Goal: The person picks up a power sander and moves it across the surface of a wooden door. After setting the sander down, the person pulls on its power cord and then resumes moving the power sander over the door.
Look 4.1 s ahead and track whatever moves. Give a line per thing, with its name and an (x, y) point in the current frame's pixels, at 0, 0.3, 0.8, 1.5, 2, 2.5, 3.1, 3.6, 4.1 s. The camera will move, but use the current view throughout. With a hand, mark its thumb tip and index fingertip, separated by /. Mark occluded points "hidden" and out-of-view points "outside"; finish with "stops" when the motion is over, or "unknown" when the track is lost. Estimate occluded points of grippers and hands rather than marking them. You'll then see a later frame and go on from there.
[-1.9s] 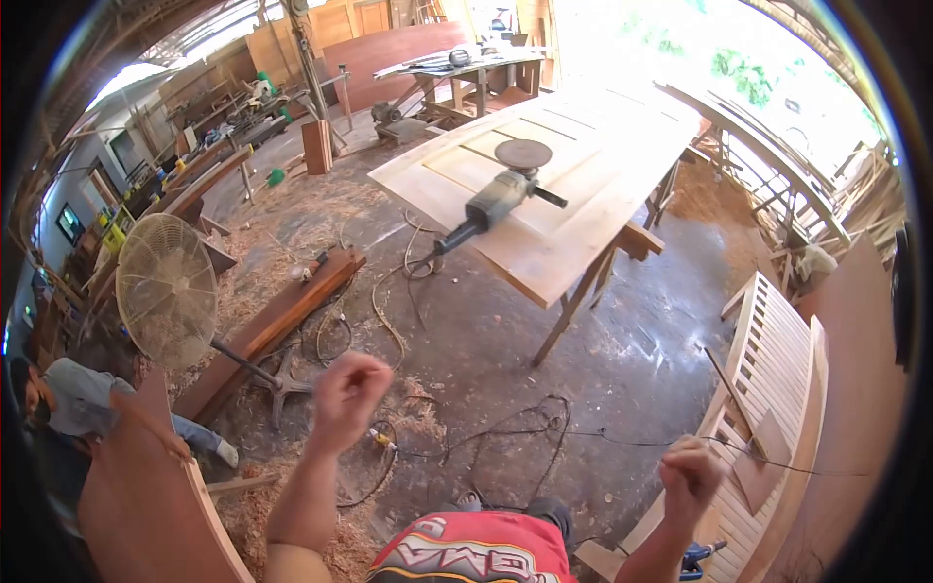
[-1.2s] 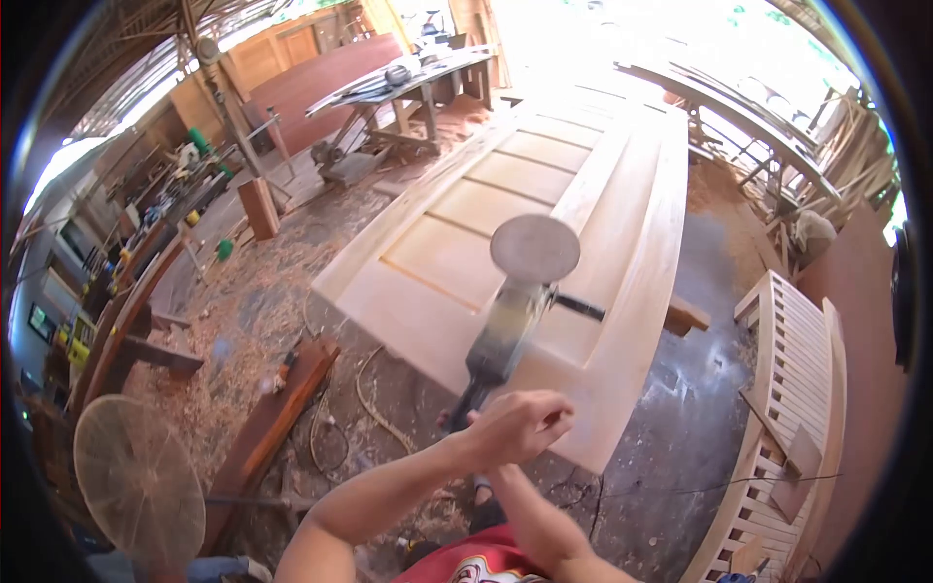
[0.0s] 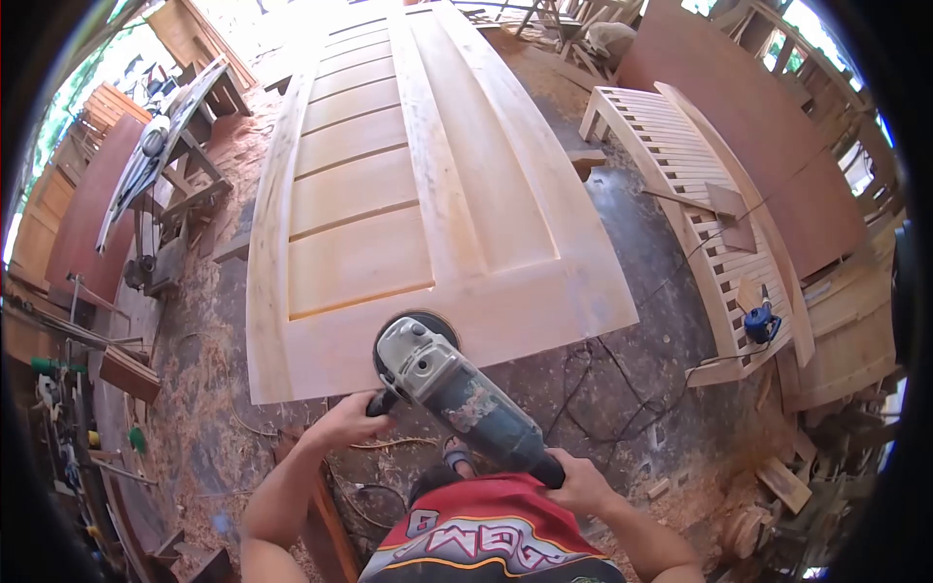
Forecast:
gray and teal disc power sander: (464, 399) (478, 392) (625, 342) (549, 329) (646, 308) (458, 337) (481, 332) (532, 341) (539, 338)
left hand: (393, 424)/(390, 411) (416, 398)/(407, 383) (568, 330)/(557, 321) (480, 326)/(472, 321) (583, 299)/(581, 296) (393, 332)/(385, 331) (401, 327)/(400, 325) (453, 335)/(453, 330) (468, 316)/(464, 316)
right hand: (536, 489)/(542, 455) (552, 487)/(541, 455) (668, 434)/(678, 399) (636, 413)/(635, 375) (691, 411)/(695, 383) (553, 426)/(552, 386) (566, 422)/(569, 386) (602, 447)/(608, 415) (601, 446)/(611, 406)

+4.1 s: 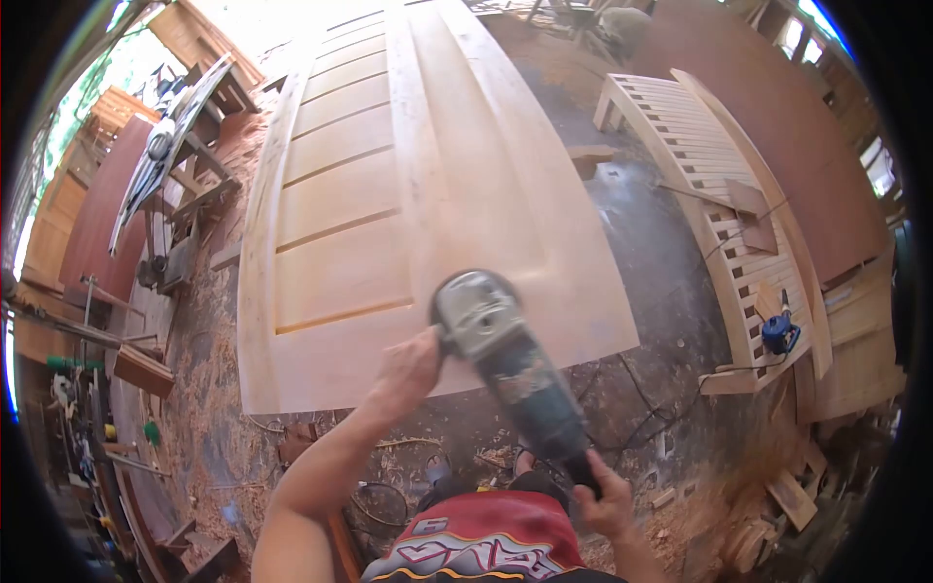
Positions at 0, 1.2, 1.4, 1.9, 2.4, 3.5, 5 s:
gray and teal disc power sander: (515, 372) (347, 391) (339, 392) (324, 392) (444, 389) (373, 420) (567, 415)
left hand: (436, 345)/(434, 344) (288, 380)/(289, 377) (281, 383)/(281, 379) (271, 382)/(270, 380) (366, 372)/(364, 367) (308, 414)/(307, 408) (494, 383)/(493, 368)
right hand: (575, 490)/(590, 450) (428, 501)/(438, 466) (416, 503)/(427, 471) (396, 496)/(406, 463) (517, 508)/(532, 472) (461, 527)/(470, 492) (603, 520)/(618, 486)

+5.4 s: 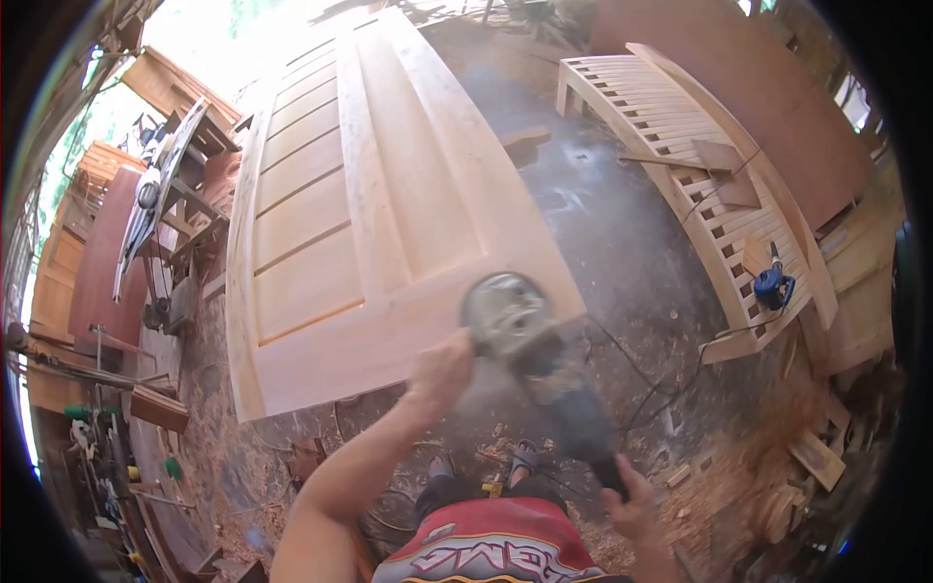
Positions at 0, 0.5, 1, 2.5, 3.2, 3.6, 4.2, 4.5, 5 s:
gray and teal disc power sander: (545, 372) (523, 375) (287, 406) (533, 335) (592, 363) (515, 394) (451, 397) (603, 379) (375, 408)
left hand: (462, 355)/(461, 345) (438, 359)/(439, 354) (256, 402)/(252, 399) (448, 304)/(448, 300) (511, 327)/(513, 323) (435, 366)/(437, 358) (381, 378)/(380, 374) (525, 346)/(523, 340) (315, 410)/(313, 404)
right hand: (604, 494)/(619, 457) (591, 495)/(603, 457) (364, 486)/(349, 448) (582, 462)/(595, 426) (617, 495)/(634, 464) (559, 520)/(576, 489) (519, 518)/(530, 483) (630, 506)/(644, 477) (478, 508)/(480, 475)

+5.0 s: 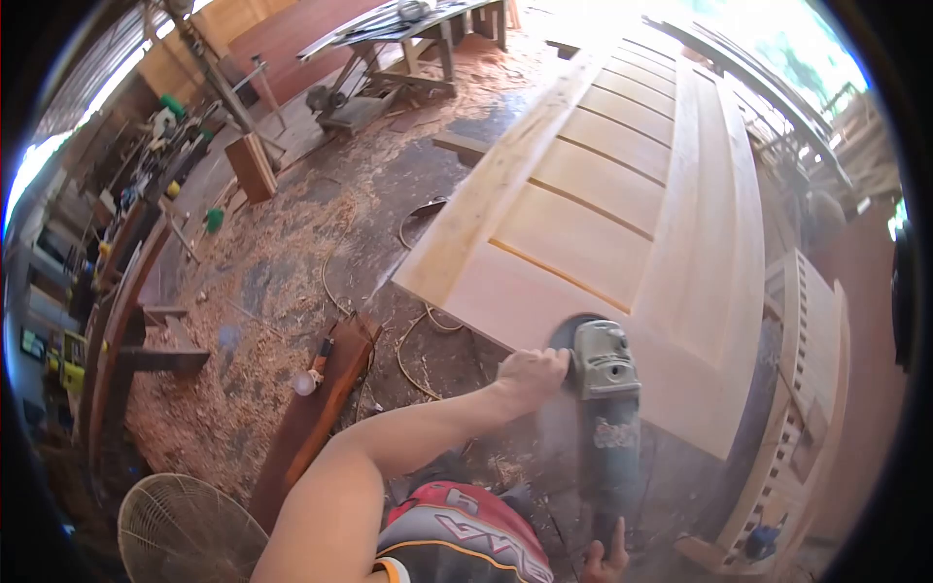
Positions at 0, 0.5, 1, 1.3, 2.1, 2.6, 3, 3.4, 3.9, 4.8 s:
gray and teal disc power sander: (609, 417) (455, 304) (641, 428) (708, 456) (471, 287) (544, 326) (657, 405) (739, 458) (701, 435) (649, 415)
left hand: (551, 371)/(553, 364) (396, 278)/(396, 273) (593, 383)/(593, 377) (684, 419)/(689, 404) (403, 270)/(406, 260) (481, 284)/(481, 278) (614, 347)/(616, 341) (722, 400)/(724, 395) (674, 370)/(674, 367) (618, 355)/(616, 348)
right hand: (594, 544)/(616, 520) (490, 431)/(505, 397) (624, 550)/(646, 529) (642, 560)/(666, 542) (511, 406)/(527, 371) (550, 459)/(575, 429) (626, 528)/(648, 507) (687, 556)/(704, 542) (655, 542)/(675, 525) (609, 532)/(638, 512)

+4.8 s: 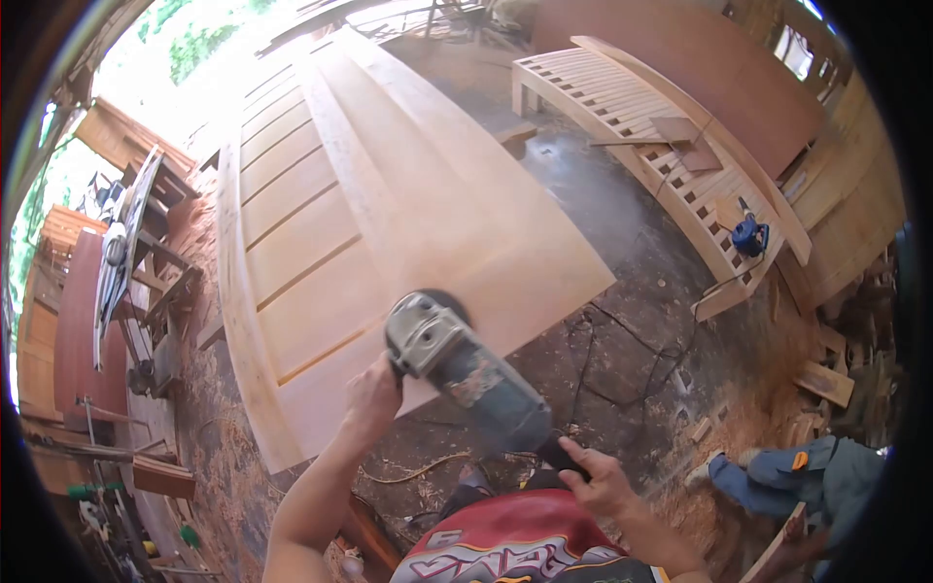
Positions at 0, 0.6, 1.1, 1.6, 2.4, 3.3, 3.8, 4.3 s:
gray and teal disc power sander: (471, 377) (646, 304) (576, 358) (410, 416) (539, 363) (313, 477) (555, 372) (577, 329)
left hand: (398, 371)/(392, 366) (573, 282)/(572, 275) (490, 342)/(490, 337) (353, 419)/(344, 413) (441, 394)/(421, 372) (284, 498)/(274, 500) (480, 392)/(460, 386) (493, 325)/(490, 312)
right hand: (563, 476)/(565, 439) (691, 416)/(696, 388) (641, 464)/(646, 432) (531, 507)/(522, 467) (628, 466)/(634, 429) (428, 525)/(411, 496) (643, 464)/(649, 428) (644, 438)/(664, 396)

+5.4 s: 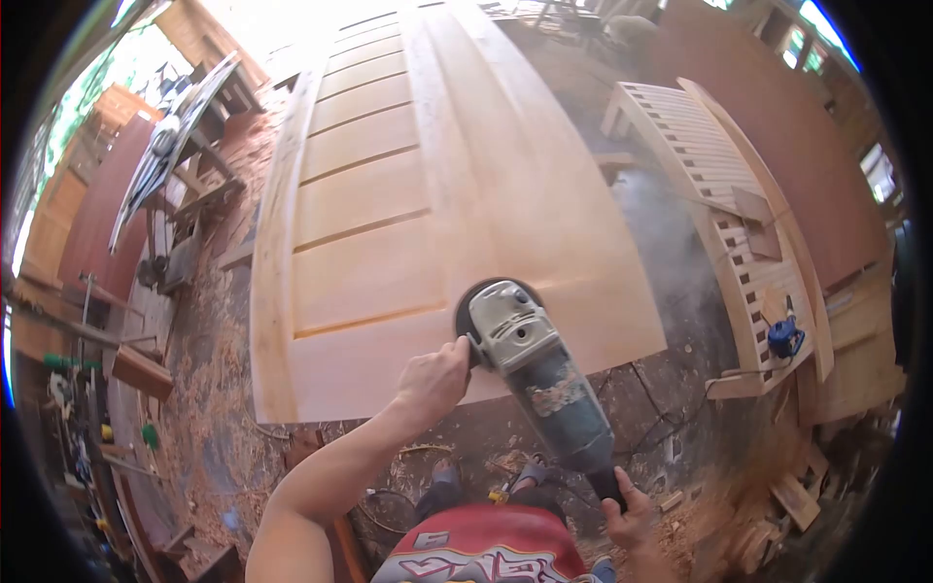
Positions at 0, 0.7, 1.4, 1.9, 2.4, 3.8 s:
gray and teal disc power sander: (547, 383) (672, 352) (620, 401) (592, 412) (360, 425) (286, 424)
left hand: (463, 367)/(456, 356) (612, 319)/(609, 312) (552, 373)/(550, 361) (519, 396)/(518, 385) (303, 417)/(299, 409) (241, 427)/(241, 422)
right hand: (604, 503)/(617, 471) (692, 475)/(703, 447) (646, 522)/(661, 492) (628, 534)/(645, 501) (457, 531)/(452, 495) (382, 512)/(377, 480)

